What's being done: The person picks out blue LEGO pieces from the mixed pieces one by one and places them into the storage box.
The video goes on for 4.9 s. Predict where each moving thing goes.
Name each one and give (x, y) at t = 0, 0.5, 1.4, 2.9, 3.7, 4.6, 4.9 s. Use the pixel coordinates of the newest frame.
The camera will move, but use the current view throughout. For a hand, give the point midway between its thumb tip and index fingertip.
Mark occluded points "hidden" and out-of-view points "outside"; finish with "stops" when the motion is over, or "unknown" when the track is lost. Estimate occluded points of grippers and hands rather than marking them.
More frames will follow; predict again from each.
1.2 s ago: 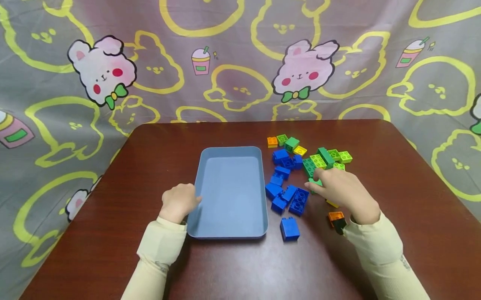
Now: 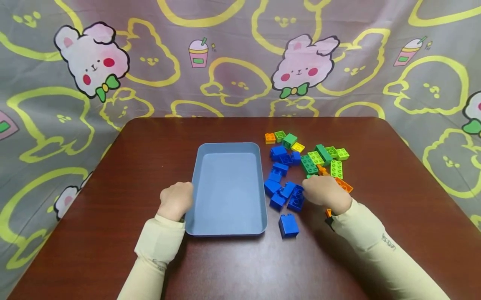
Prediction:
long blue 2x4 brick: (297, 198) (296, 198) (302, 199) (244, 195) (228, 220) (228, 225) (229, 224)
right hand: (308, 195) (305, 197) (305, 195) (246, 187) (228, 210) (227, 214) (228, 210)

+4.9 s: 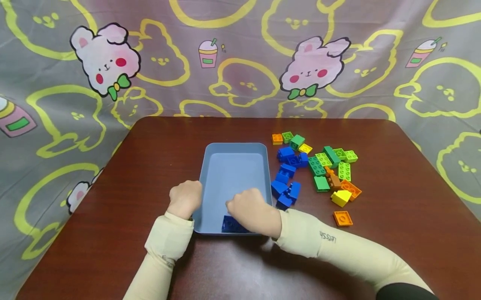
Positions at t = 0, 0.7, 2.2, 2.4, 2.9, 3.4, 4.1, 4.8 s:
tall blue square brick: (295, 228) (295, 228) (294, 231) (293, 231) (294, 213) (252, 186) (237, 202) (237, 209)
right hand: (236, 210) (271, 203) (289, 224) (289, 224) (289, 204) (250, 185) (230, 202) (231, 210)

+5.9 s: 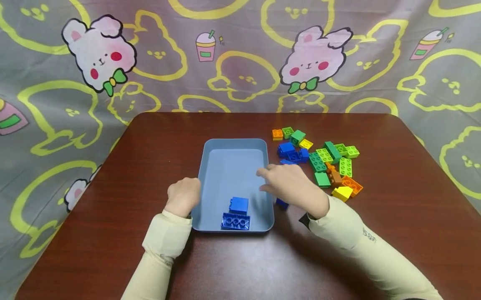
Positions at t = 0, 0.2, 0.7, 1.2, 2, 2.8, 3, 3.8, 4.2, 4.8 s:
small blue brick: (283, 202) (283, 202) (283, 202) (283, 202) (284, 198) (283, 198) (283, 196) (256, 180) (245, 184) (239, 189)
right hand: (259, 185) (272, 185) (285, 194) (286, 199) (287, 200) (286, 202) (286, 200) (259, 184) (247, 187) (240, 191)

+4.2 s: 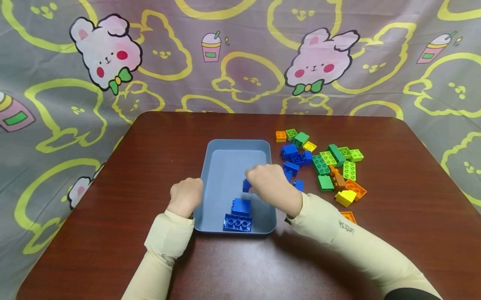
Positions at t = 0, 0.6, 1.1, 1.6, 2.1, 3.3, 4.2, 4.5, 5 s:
small blue brick: (248, 185) (242, 190) (242, 192) (242, 194) stops
right hand: (250, 188) (243, 193) (243, 193) (243, 195) (242, 195) (246, 190) (287, 180) (296, 185) (294, 192)

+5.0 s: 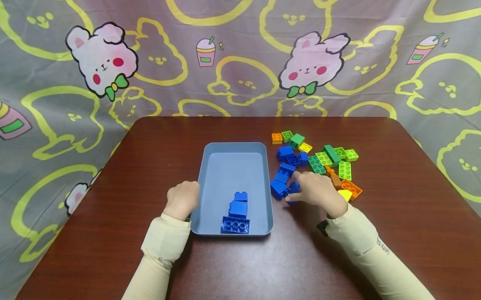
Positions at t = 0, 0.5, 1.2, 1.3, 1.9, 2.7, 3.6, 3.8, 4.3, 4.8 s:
small blue brick: (294, 190) (293, 192) (293, 192) (295, 191) (289, 181) (252, 179) (239, 180) (238, 182) (237, 186) (239, 187)
right hand: (290, 192) (290, 195) (291, 195) (293, 192) (286, 184) (252, 179) (239, 180) (237, 181) (235, 184) (236, 188)

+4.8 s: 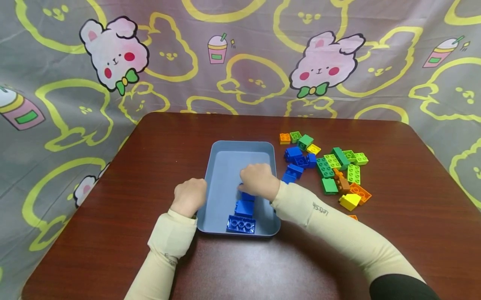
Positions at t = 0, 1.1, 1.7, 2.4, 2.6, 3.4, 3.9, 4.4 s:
right hand: (244, 187) (256, 179) (294, 169) (288, 175) (285, 174) (282, 176) (285, 175) (287, 170)

